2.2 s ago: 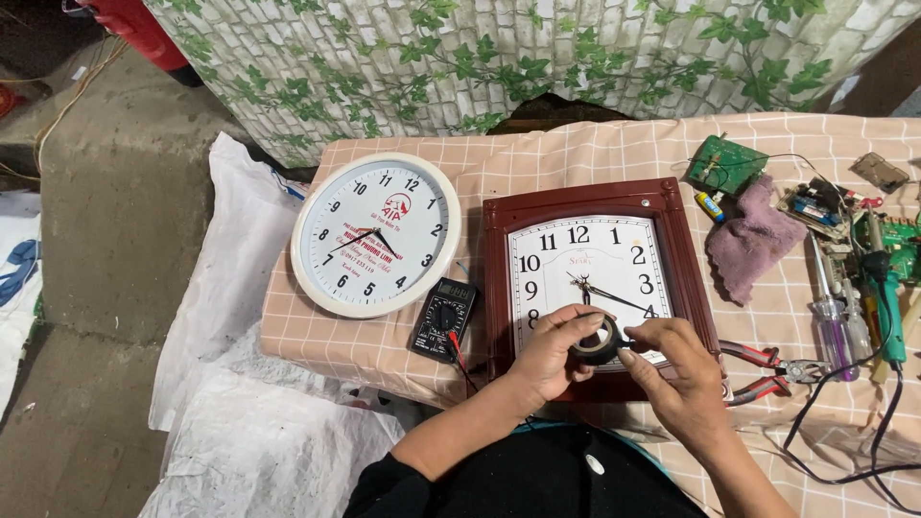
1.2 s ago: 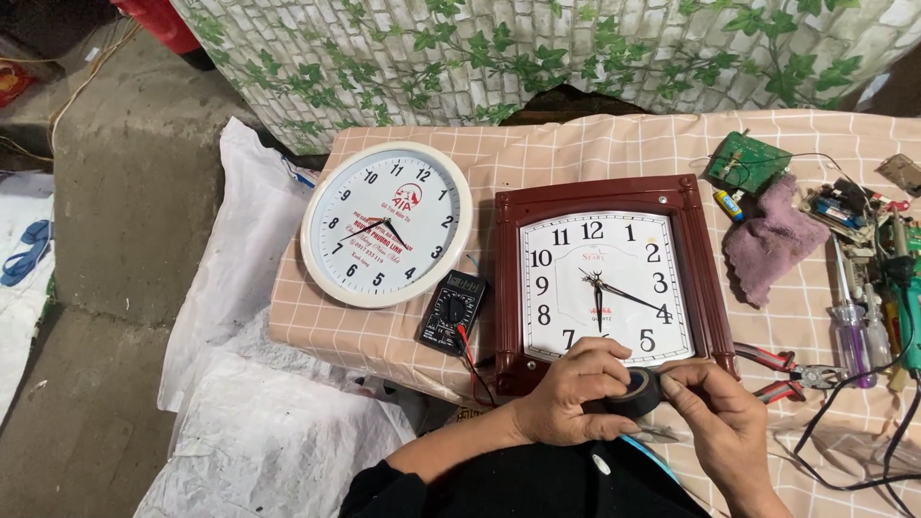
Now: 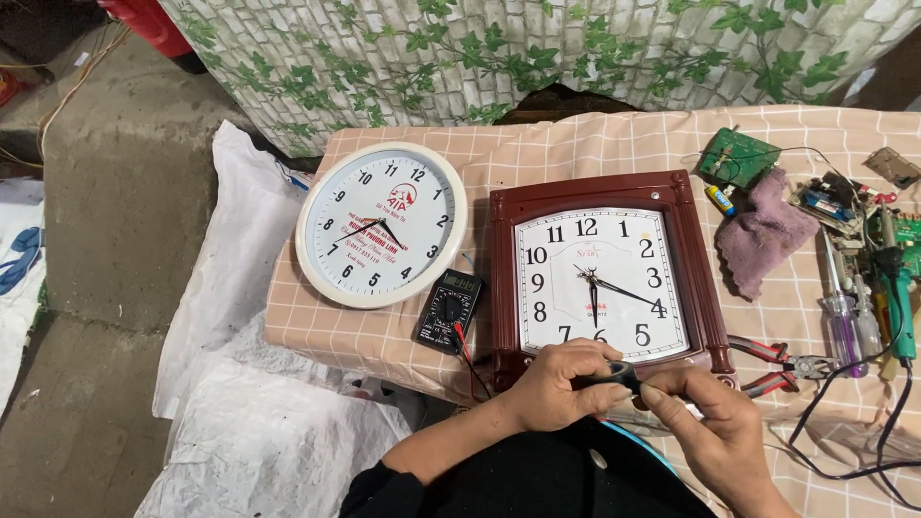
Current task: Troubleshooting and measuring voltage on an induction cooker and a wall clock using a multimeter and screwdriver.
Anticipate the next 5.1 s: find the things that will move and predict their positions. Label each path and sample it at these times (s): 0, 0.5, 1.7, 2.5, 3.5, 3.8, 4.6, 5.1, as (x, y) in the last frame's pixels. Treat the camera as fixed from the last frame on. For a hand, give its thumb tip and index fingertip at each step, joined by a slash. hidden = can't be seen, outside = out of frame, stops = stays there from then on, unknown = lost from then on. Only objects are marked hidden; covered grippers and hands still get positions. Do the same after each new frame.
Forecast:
black electrical tape roll: (606, 377) (600, 373) (480, 297) (455, 302) (443, 237) (452, 199) (480, 134) (481, 122)
square red-brown wall clock: (602, 281) (602, 281) (602, 283) (626, 284) (669, 262) (676, 238) (680, 177) (684, 163)
left hand: (624, 393)/(608, 393) (620, 386)/(593, 390) (459, 289)/(469, 293) (429, 312)/(440, 290) (407, 222)/(448, 229) (416, 196)/(444, 190) (460, 130)/(483, 132) (468, 126)/(481, 119)
right hand: (647, 396)/(647, 403) (651, 382)/(650, 390) (687, 286)/(684, 248) (759, 308)/(764, 247) (812, 222)/(783, 224) (823, 202)/(799, 248) (874, 189)/(793, 227) (848, 146)/(796, 200)

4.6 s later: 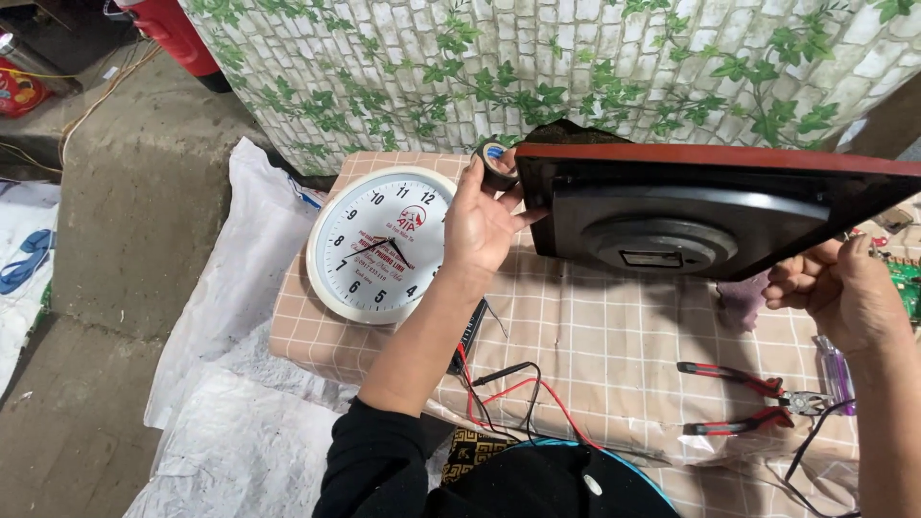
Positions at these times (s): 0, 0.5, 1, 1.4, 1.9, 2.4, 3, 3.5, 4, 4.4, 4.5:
black electrical tape roll: (497, 164) (498, 153) (479, 201) (456, 242) (461, 254) (476, 258) (476, 264) (480, 283) (478, 286) (500, 300) (512, 306)
square red-brown wall clock: (684, 213) (687, 200) (650, 267) (600, 307) (593, 322) (598, 328) stops
red-handled pliers: (763, 401) (763, 401) (763, 401) (763, 401) (763, 401) (763, 401) (740, 398) (749, 409) (778, 388) (772, 382) (769, 381)
left hand: (478, 160)/(499, 163) (486, 156)/(498, 150) (465, 190)/(481, 191) (445, 231)/(456, 233) (457, 246)/(463, 247) (473, 250)/(480, 246) (475, 262)/(479, 259) (477, 280)/(484, 274) (475, 285)/(482, 275) (494, 299)/(507, 291) (506, 309)/(520, 306)
right hand: (867, 233)/(791, 266) (841, 192)/(794, 240) (799, 224)/(803, 293) (708, 257)/(731, 295) (681, 273)/(711, 320) (679, 293)/(712, 326) (723, 390)/(723, 362) (754, 391)/(727, 356) (786, 385)/(788, 362) (787, 388)/(784, 352) (783, 369)/(786, 343)

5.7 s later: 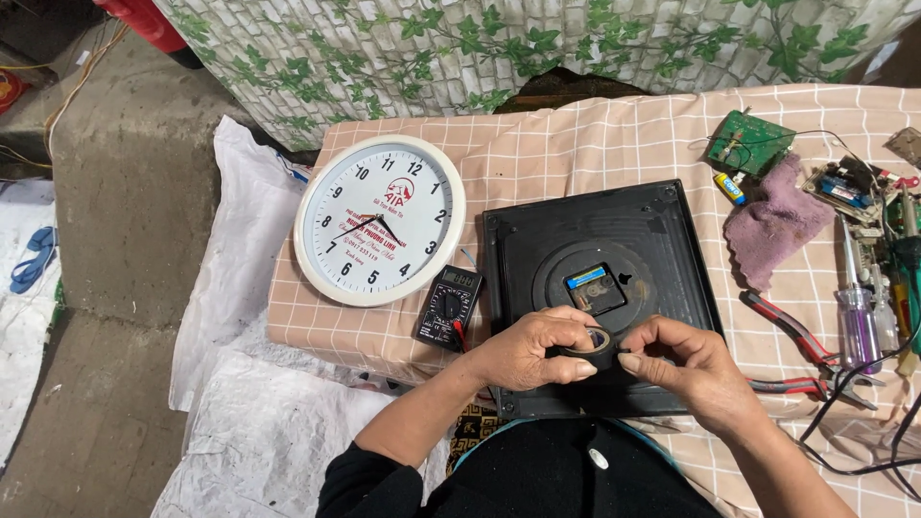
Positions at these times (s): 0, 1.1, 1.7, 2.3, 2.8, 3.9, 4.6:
black electrical tape roll: (589, 344) (592, 334) (591, 334) (592, 338) (593, 340) (512, 338) (284, 310)
small piece of black tape: hidden hidden hidden hidden hidden (657, 334) (704, 355)
left hand: (589, 372)/(582, 366) (608, 356)/(577, 358) (609, 357)/(578, 361) (608, 360)/(578, 362) (612, 363)/(586, 365) (506, 334)/(517, 327) (305, 305)/(275, 301)
right hand: (623, 360)/(631, 363) (628, 360)/(639, 365) (632, 362)/(646, 341) (622, 361)/(630, 351) (628, 360)/(633, 361) (670, 340)/(663, 332) unknown

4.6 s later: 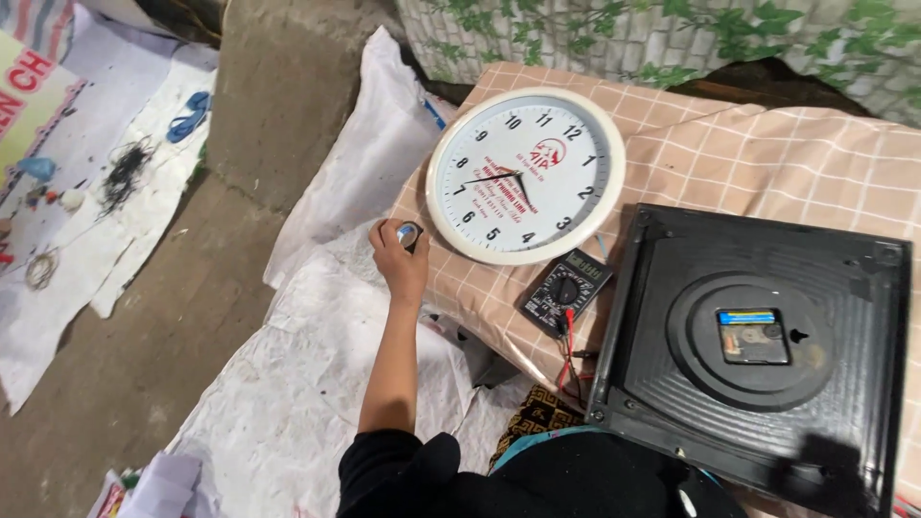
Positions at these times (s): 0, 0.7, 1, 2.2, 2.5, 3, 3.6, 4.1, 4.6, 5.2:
black electrical tape roll: (407, 235) (445, 241) stops
small piece of black tape: (893, 459) outside (907, 488) (831, 434) (831, 433) (832, 432) (837, 433) hidden hidden hidden
left hand: (424, 237)/(401, 224) (508, 255)/(475, 224) (690, 383)/(695, 343) (770, 477)/(838, 432) (770, 471)/(845, 437) (780, 449)/(848, 437) (772, 452)/(840, 442) (768, 452)/(836, 439) (766, 465)/(838, 431) (761, 465)/(824, 425)

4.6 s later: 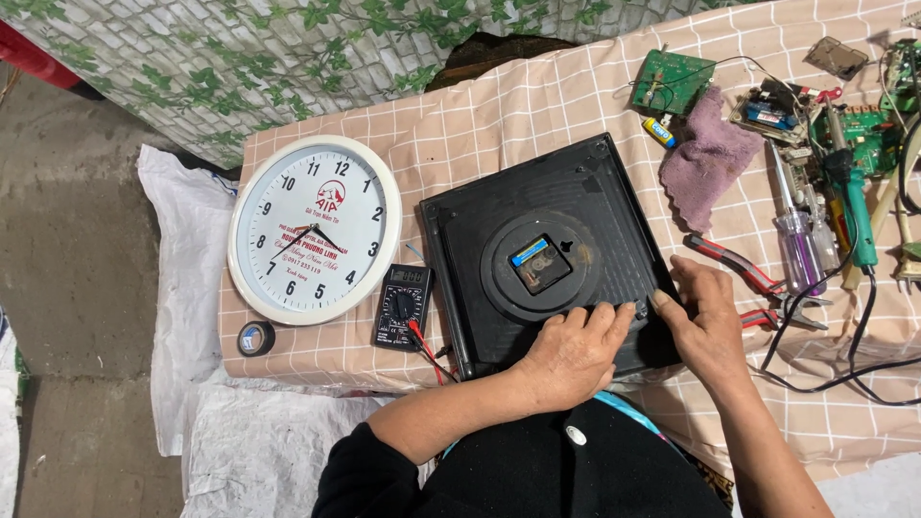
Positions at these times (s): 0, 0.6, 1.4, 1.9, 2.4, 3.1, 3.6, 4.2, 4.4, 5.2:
left hand: (608, 366)/(626, 312) (609, 366)/(620, 312) (608, 360)/(627, 304) (607, 360)/(623, 300) (607, 360)/(620, 299) (598, 349)/(616, 321) (598, 360)/(614, 325) (592, 356)/(607, 325) (593, 356)/(613, 318) (594, 355)/(611, 315)
right hand: (656, 295)/(676, 259) (643, 332)/(664, 266) (639, 318)/(665, 264) (636, 317)/(665, 267) (623, 351)/(662, 269) (623, 339)/(644, 292) (624, 339)/(644, 291) (626, 320)/(645, 288) (631, 328)/(649, 293) (636, 327)/(656, 292)

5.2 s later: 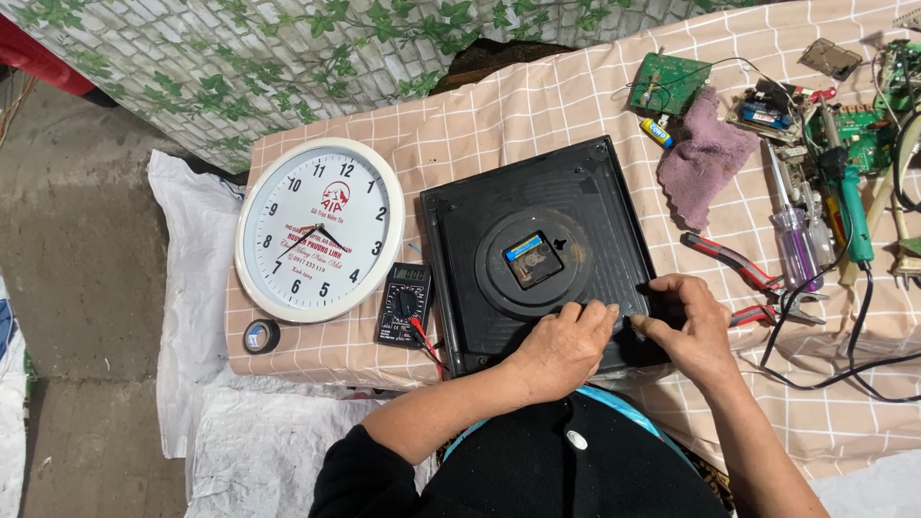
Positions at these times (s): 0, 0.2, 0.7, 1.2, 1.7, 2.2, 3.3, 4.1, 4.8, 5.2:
square red-brown wall clock: (541, 263) (541, 263) (541, 263) (541, 263) (542, 270) (543, 269) (567, 267) (571, 266) (560, 275) (561, 276)
left hand: (594, 351)/(610, 310) (594, 351)/(611, 309) (599, 357)/(620, 315) (600, 366)/(618, 340) (445, 281)/(426, 242) (412, 230)/(412, 209) (430, 224)/(420, 208) (425, 227)/(418, 214) (433, 191)/(440, 184) (412, 192)/(433, 184)
right hand: (636, 322)/(655, 288) (629, 323)/(650, 290) (644, 319)/(657, 289) (637, 310)/(656, 290) (653, 303)/(667, 272) (649, 300)/(663, 267) (674, 291)/(690, 257) (677, 293)/(695, 260) (673, 300)/(687, 266) (674, 303)/(689, 268)

